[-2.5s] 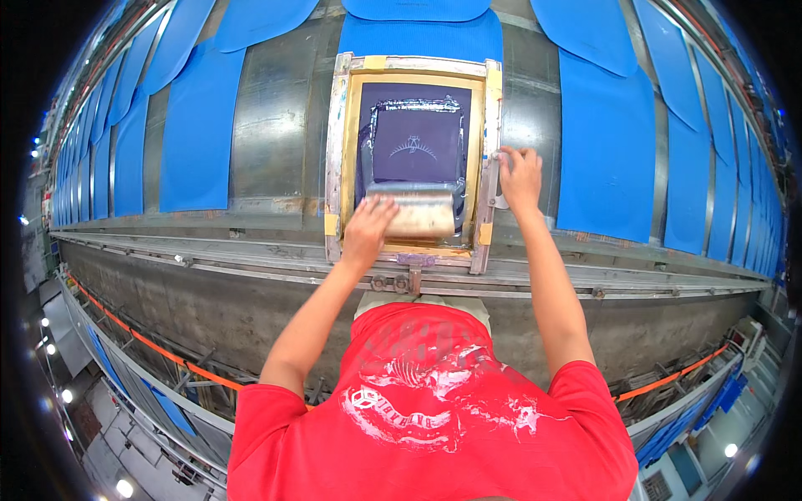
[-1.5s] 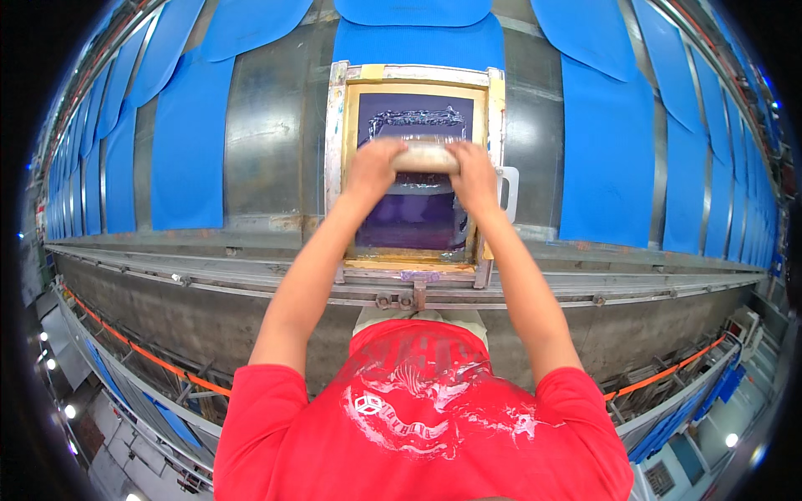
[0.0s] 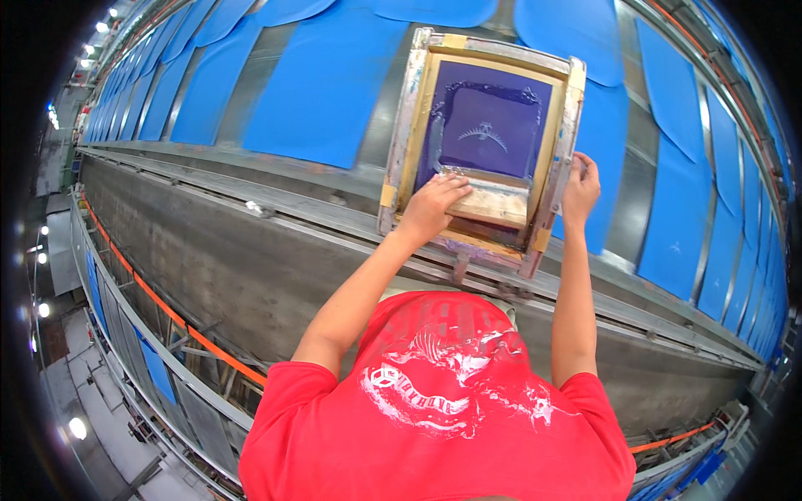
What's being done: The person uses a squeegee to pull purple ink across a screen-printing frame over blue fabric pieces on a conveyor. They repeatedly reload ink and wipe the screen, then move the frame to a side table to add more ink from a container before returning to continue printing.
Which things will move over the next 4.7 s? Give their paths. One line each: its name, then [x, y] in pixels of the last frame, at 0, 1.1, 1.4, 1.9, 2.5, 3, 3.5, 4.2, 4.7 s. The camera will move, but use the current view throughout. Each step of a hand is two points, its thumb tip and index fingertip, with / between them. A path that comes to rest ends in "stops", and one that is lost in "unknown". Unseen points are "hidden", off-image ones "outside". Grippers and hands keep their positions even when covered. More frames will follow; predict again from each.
wooden squeegee: [482, 200] [308, 147] [327, 84] [321, 108] [325, 101] [310, 151] [291, 152] [199, 148] [211, 110]
screen-printing frame with purple mesh: [482, 148] [314, 118] [314, 118] [314, 118] [314, 118] [314, 118] [316, 116] [219, 117] [211, 118]
left hand: [446, 211]/[469, 188] [286, 152]/[298, 139] [304, 87]/[317, 77] [294, 110]/[308, 98] [300, 101]/[312, 93] [289, 153]/[299, 142] [271, 159]/[281, 142] [186, 159]/[191, 145] [198, 115]/[205, 106]
right hand: [576, 159]/[575, 157] [375, 118]/[385, 111] [346, 94]/[348, 81] [348, 122]/[343, 101] [352, 110]/[347, 94] [324, 165]/[333, 143] [377, 98]/[382, 99] [240, 107]/[245, 106] [205, 107]/[214, 91]

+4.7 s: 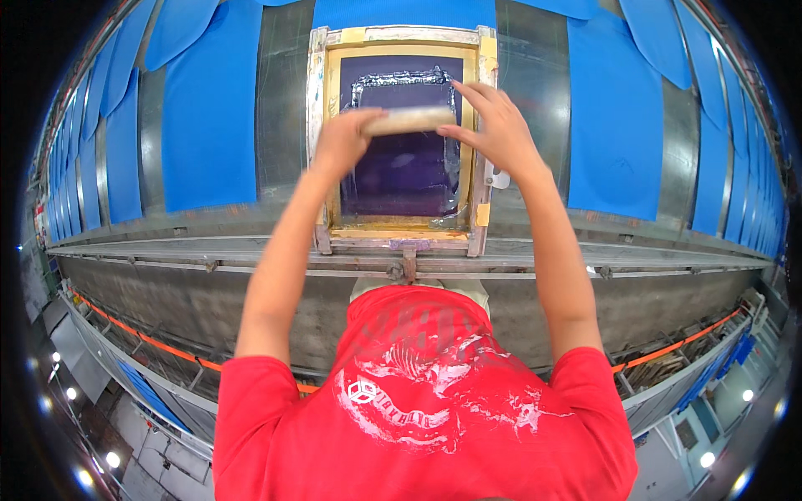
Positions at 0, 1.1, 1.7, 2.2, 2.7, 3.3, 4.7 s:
wooden squeegee: [407, 121] [407, 163] [412, 155] [420, 164] [354, 219] [338, 264] [336, 206]
screen-printing frame with purple mesh: [401, 138] [401, 138] [401, 138] [405, 132] [346, 144] [340, 160] [335, 162]
left hand: [364, 131]/[384, 113] [366, 164]/[388, 153] [372, 154]/[390, 145] [388, 176]/[404, 158] [309, 225]/[332, 208] [303, 276]/[320, 258] [294, 217]/[310, 200]
right hand: [451, 127]/[458, 94] [447, 181]/[438, 159] [449, 171]/[441, 148] [501, 120]/[499, 116] [464, 120]/[460, 118] [452, 144]/[450, 139] [381, 222]/[374, 194]

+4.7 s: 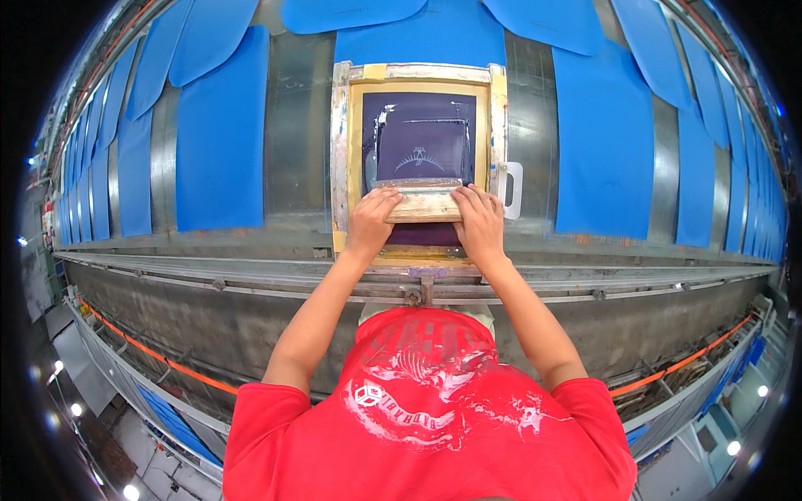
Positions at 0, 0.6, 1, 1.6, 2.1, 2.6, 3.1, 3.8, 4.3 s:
wooden squeegee: [422, 203] [426, 207] [432, 215] [281, 226] [301, 228] [291, 163] [302, 205] [301, 165] [314, 208]
screen-printing frame with purple mesh: [419, 167] [419, 167] [420, 165] [273, 170] [309, 172] [294, 175] stops
left hand: [383, 211]/[400, 197] [391, 210]/[404, 199] [398, 229]/[413, 208] [255, 247]/[259, 223] [276, 250]/[282, 230] [268, 174]/[275, 161] [279, 208]/[289, 199] [277, 170]/[287, 160] [296, 217]/[303, 206]
right hand: [459, 216]/[455, 193] [454, 224]/[457, 197] [516, 148]/[514, 145] [337, 159]/[339, 156] [363, 161]/[365, 157] [320, 159]/[327, 134] [329, 212]/[319, 194] [331, 164]/[321, 150] [338, 220]/[339, 192]

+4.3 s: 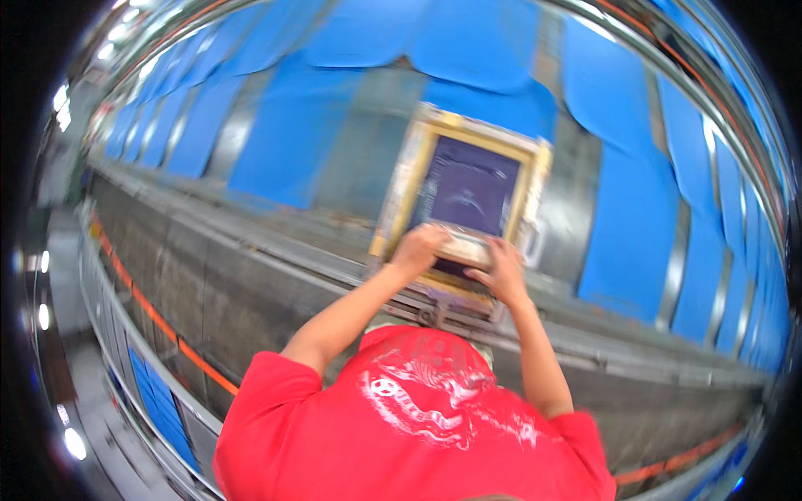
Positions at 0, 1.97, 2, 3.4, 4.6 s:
wooden squeegee: [460, 247] [321, 169] [326, 155] [341, 139] [310, 195]
screen-printing frame with purple mesh: [461, 205] [461, 205] [461, 205] [461, 205] [314, 158]
left hand: [433, 248]/[448, 239] [298, 171]/[311, 160] [302, 161]/[314, 151] [319, 138]/[331, 132] [296, 206]/[300, 188]
right hand: [480, 268]/[494, 241] [353, 155]/[372, 146] [341, 151]/[365, 137] [360, 147]/[358, 134] [373, 150]/[374, 147]

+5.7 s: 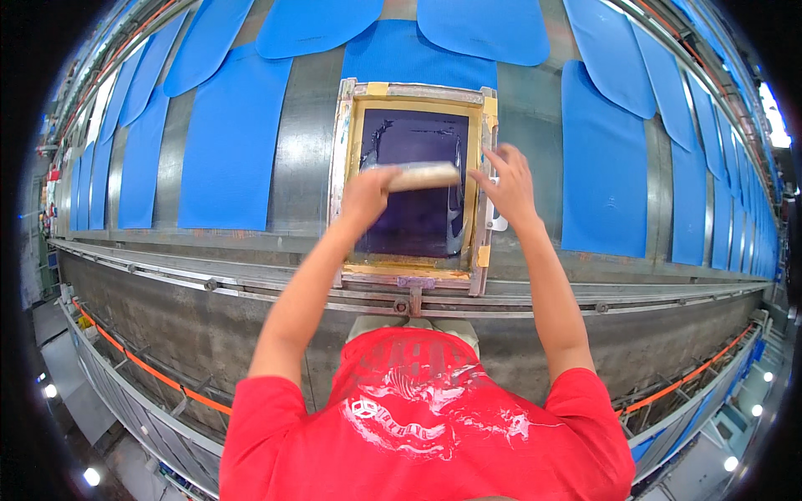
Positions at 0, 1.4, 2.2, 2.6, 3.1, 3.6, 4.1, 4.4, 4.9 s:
wooden squeegee: [419, 177] [421, 145] [420, 229] [279, 224] [241, 234] [243, 158] [242, 199] [249, 171] [248, 145]
screen-printing frame with purple mesh: [412, 183] [412, 183] [417, 175] [276, 172] [251, 178] [245, 186] stops
left hand: [379, 186]/[399, 170] [390, 144]/[404, 136] [390, 245]/[404, 224] [258, 241]/[265, 220] [225, 251]/[229, 232] [227, 168]/[238, 159] [223, 201]/[230, 191] [228, 175]/[237, 165] [228, 152]/[237, 142]
right hand: [479, 170]/[486, 151] [453, 155]/[447, 136] [517, 163]/[514, 162] [353, 157]/[355, 154] [308, 167]/[312, 158] [252, 158]/[260, 134] [267, 202]/[258, 184] [270, 175]/[265, 160] [269, 150]/[264, 136]

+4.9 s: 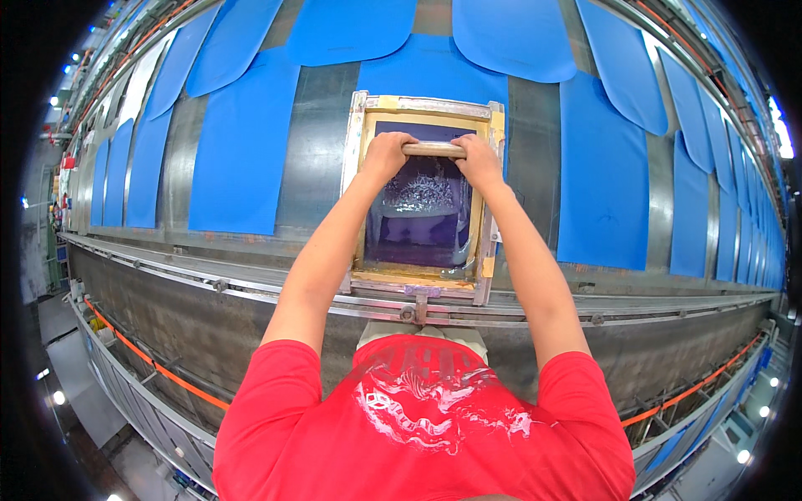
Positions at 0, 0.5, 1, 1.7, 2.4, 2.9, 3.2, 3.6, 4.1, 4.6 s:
wooden squeegee: [432, 149] [426, 230] [363, 229] [247, 242] [250, 178] [248, 169] [244, 217] [247, 200] [240, 224] [161, 226]
screen-printing frame with purple mesh: [422, 195] [422, 193] [353, 181] [247, 190] [239, 191] [239, 191] [239, 191] [239, 191] [240, 192] [154, 198]
left hand: [402, 151]/[415, 142] [398, 234]/[412, 222] [332, 246]/[345, 224] [229, 258]/[234, 240] [232, 182]/[241, 173] [230, 175]/[239, 163] [226, 218]/[235, 210] [229, 200]/[239, 189] [225, 233]/[230, 218] [156, 238]/[155, 222]
right hand: [460, 161]/[456, 145] [502, 194]/[518, 181] [446, 165]/[448, 160] [307, 179]/[310, 175] [269, 185]/[262, 165] [266, 176]/[261, 160] [264, 225]/[256, 207] [267, 203]/[259, 189] [298, 173]/[304, 168] [178, 179]/[182, 174]

